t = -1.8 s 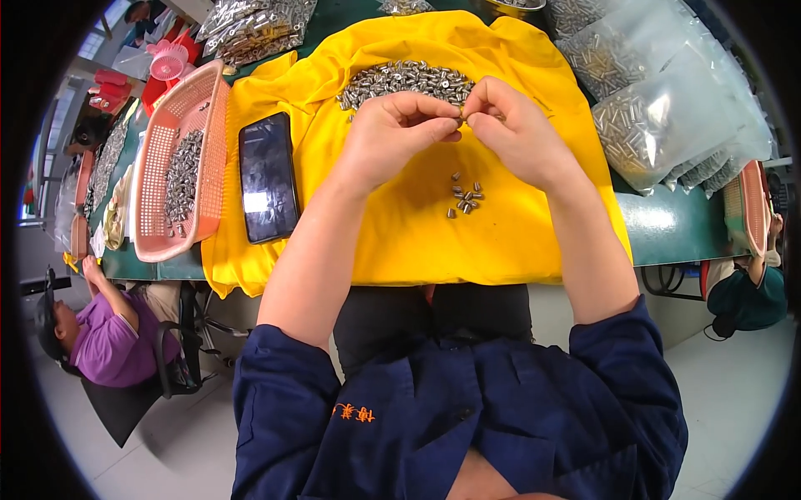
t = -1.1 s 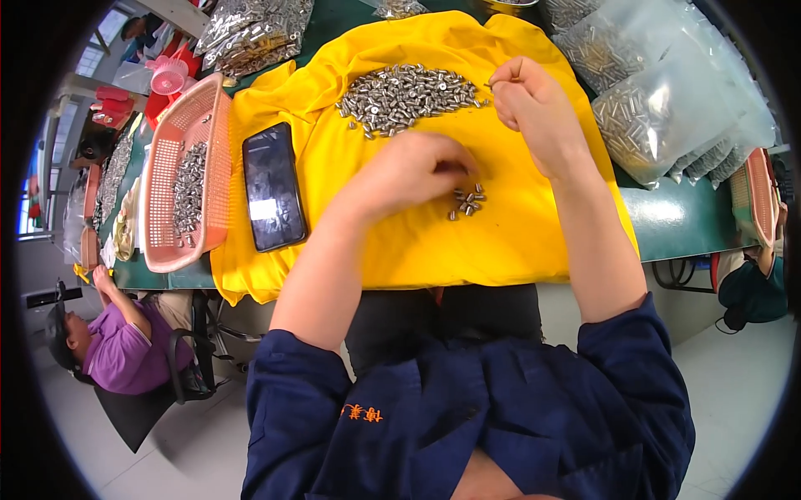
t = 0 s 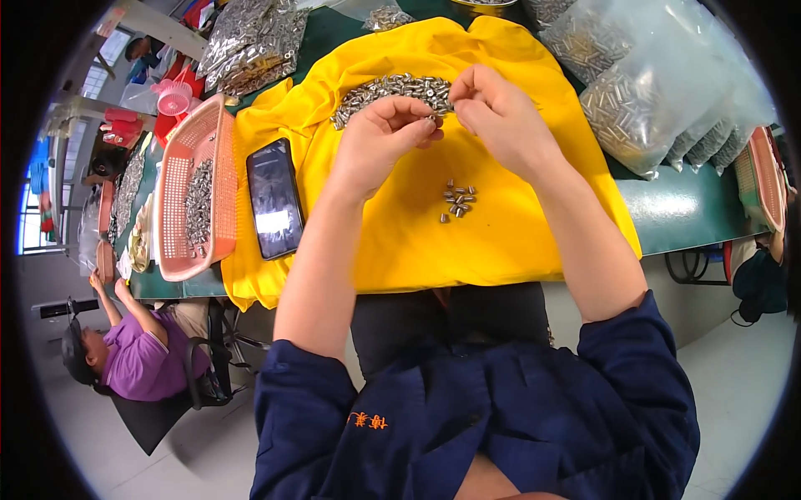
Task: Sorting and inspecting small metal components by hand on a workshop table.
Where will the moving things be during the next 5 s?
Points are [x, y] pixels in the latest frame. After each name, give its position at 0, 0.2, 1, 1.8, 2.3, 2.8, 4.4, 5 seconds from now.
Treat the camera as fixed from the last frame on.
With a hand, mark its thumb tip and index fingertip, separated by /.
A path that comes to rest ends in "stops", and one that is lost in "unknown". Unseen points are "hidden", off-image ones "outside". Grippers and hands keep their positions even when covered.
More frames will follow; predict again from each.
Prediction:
thin metal gauge pin: [451, 104] [443, 119] [449, 113] [443, 119] [441, 117] [462, 100] hidden hidden
left hand: [428, 121]/[432, 111] [424, 125]/[429, 114] [426, 129]/[430, 118] [420, 120]/[427, 110] [427, 120]/[431, 111] [463, 194]/[470, 185] [476, 166]/[475, 156] [475, 172]/[477, 160]
right hand: [461, 102]/[457, 101] [456, 116]/[452, 115] [458, 113]/[452, 107] [452, 119]/[448, 117] [447, 114]/[446, 115] [471, 103]/[467, 100] [465, 109]/[460, 105] [465, 112]/[459, 110]

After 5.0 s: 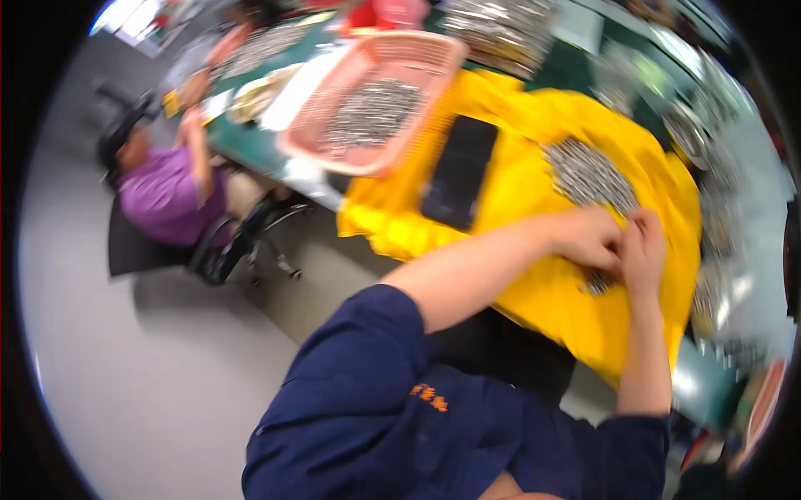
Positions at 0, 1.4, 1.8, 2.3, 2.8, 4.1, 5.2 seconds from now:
thin metal gauge pin: hidden [620, 212] [624, 218] [622, 227] [613, 220] [624, 227] [639, 217]
small silver metal cap: hidden hidden [624, 214] [621, 223] [615, 220] [625, 227] [612, 294]
left hand: [615, 272]/[617, 262] [574, 188]/[573, 184] [610, 214]/[615, 203] [611, 225]/[617, 216] [608, 222]/[610, 215] [615, 221]/[617, 216] [569, 202]/[577, 198]

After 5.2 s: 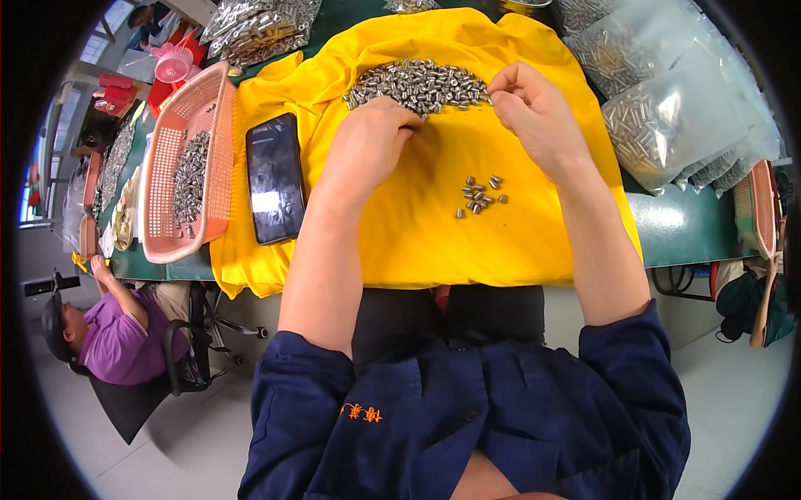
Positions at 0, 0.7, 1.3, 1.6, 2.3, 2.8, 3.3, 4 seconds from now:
thin metal gauge pin: [488, 97] [470, 123] [475, 114] [481, 108] [471, 117] [473, 122] [472, 114] [493, 89]
small silver metal cap: hidden [463, 124] [455, 118] [462, 122] [464, 117] [468, 123] [468, 116] [513, 217]
left hand: [407, 131]/[414, 120] [455, 128]/[458, 117] [453, 122]/[455, 114] [454, 129]/[462, 113] [452, 117]/[457, 107] [458, 121]/[463, 112] [457, 117]/[459, 109] [455, 107]/[456, 103]
right hand: [494, 94]/[494, 95] [480, 124]/[478, 121] [484, 115]/[482, 116] [488, 112]/[486, 108] [480, 120]/[477, 114] [485, 124]/[483, 118] [480, 118]/[476, 116] [500, 87]/[499, 87]

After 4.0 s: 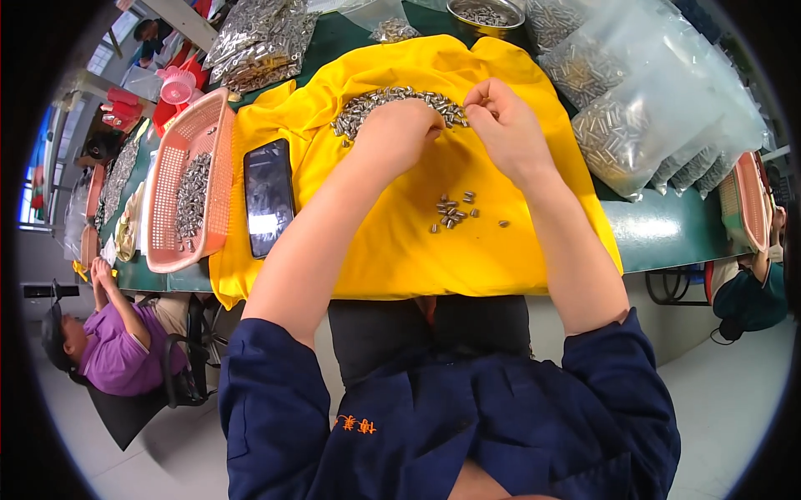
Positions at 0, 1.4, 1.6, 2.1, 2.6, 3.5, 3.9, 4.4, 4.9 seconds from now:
thin metal gauge pin: [464, 110] [472, 89] [452, 118] [454, 132] [451, 137] [453, 127] [453, 132] [452, 131] [480, 99]
small silver metal cap: hidden [435, 119] [433, 123] [440, 132] [444, 137] [440, 125] [444, 131] [444, 129] [465, 177]
left hand: [433, 129]/[434, 126] [434, 122]/[436, 113] [428, 124]/[434, 116] [433, 133]/[440, 125] [438, 141]/[443, 133] [427, 126]/[436, 117] [434, 131]/[440, 124] [436, 130]/[439, 123] [452, 174]/[459, 165]
right hand: [470, 109]/[469, 108] [478, 101]/[476, 97] [461, 116]/[459, 114] [464, 130]/[463, 127] [461, 136]/[462, 133] [463, 126]/[461, 123] [463, 131]/[463, 128] [461, 128]/[459, 126] [483, 101]/[480, 100]

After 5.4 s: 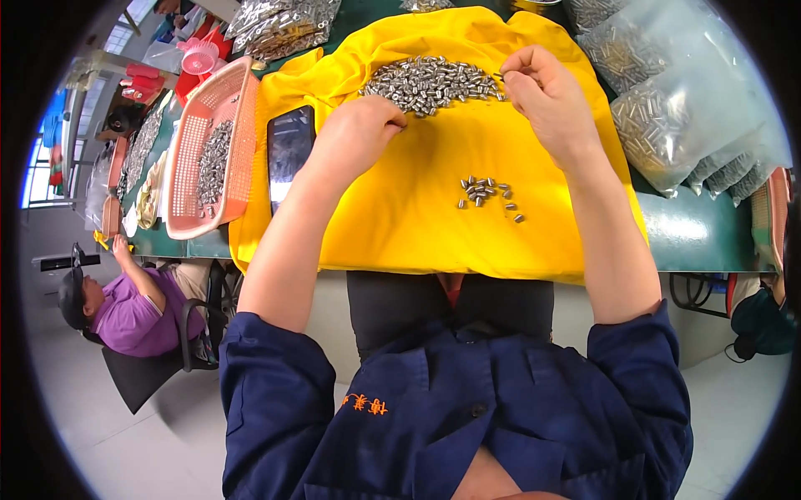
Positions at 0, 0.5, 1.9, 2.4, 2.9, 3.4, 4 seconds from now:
thin metal gauge pin: [501, 75] [499, 79] [497, 95] [483, 99] [481, 107] [478, 108] hidden
small silver metal cap: hidden [411, 120] [463, 103] [464, 101] [474, 108] stops
left hand: [395, 126]/[398, 119] [400, 124]/[400, 120] [456, 110]/[462, 100] [454, 107]/[460, 95] [458, 107]/[466, 96] stops
right hand: [508, 76]/[504, 74] [507, 80]/[502, 79] [500, 95]/[497, 96] [495, 100]/[493, 98] [491, 105]/[487, 103] [486, 109]/[488, 105] unknown

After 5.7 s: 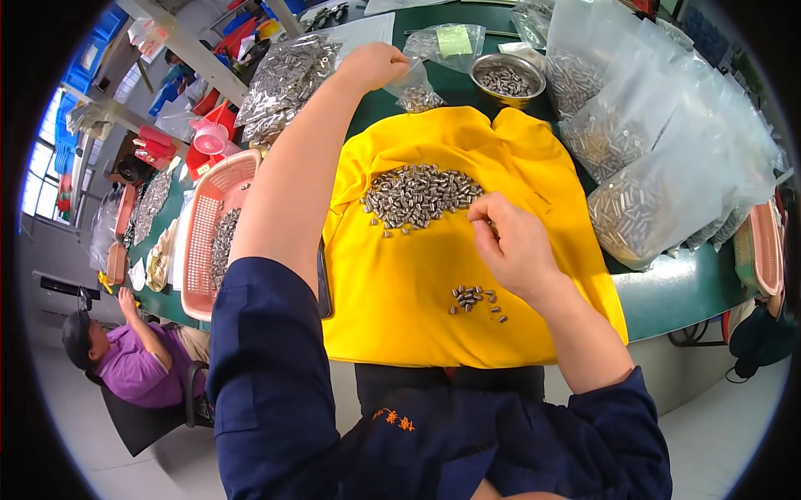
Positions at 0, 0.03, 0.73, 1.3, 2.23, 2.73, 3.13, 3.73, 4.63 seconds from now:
thin metal gauge pin: hidden hidden hidden hidden hidden [478, 188] [470, 212] [468, 217] [504, 189]
small silver metal cap: hidden hidden hidden hidden hidden [448, 192] [464, 212] [464, 217] hidden
left hand: [400, 66]/[400, 62] [400, 65]/[400, 61] [408, 205]/[408, 180] [404, 192]/[405, 181] [474, 231]/[474, 223] [440, 199]/[446, 189] [455, 214]/[461, 204] [457, 219]/[462, 210] [433, 208]/[436, 197]
right hand: [480, 224]/[479, 217] [480, 224]/[479, 216] [480, 205]/[479, 196] [471, 207]/[469, 200] [509, 189]/[507, 182] [495, 195]/[491, 187] [482, 207]/[480, 204] [478, 216]/[478, 214] [513, 190]/[510, 187]

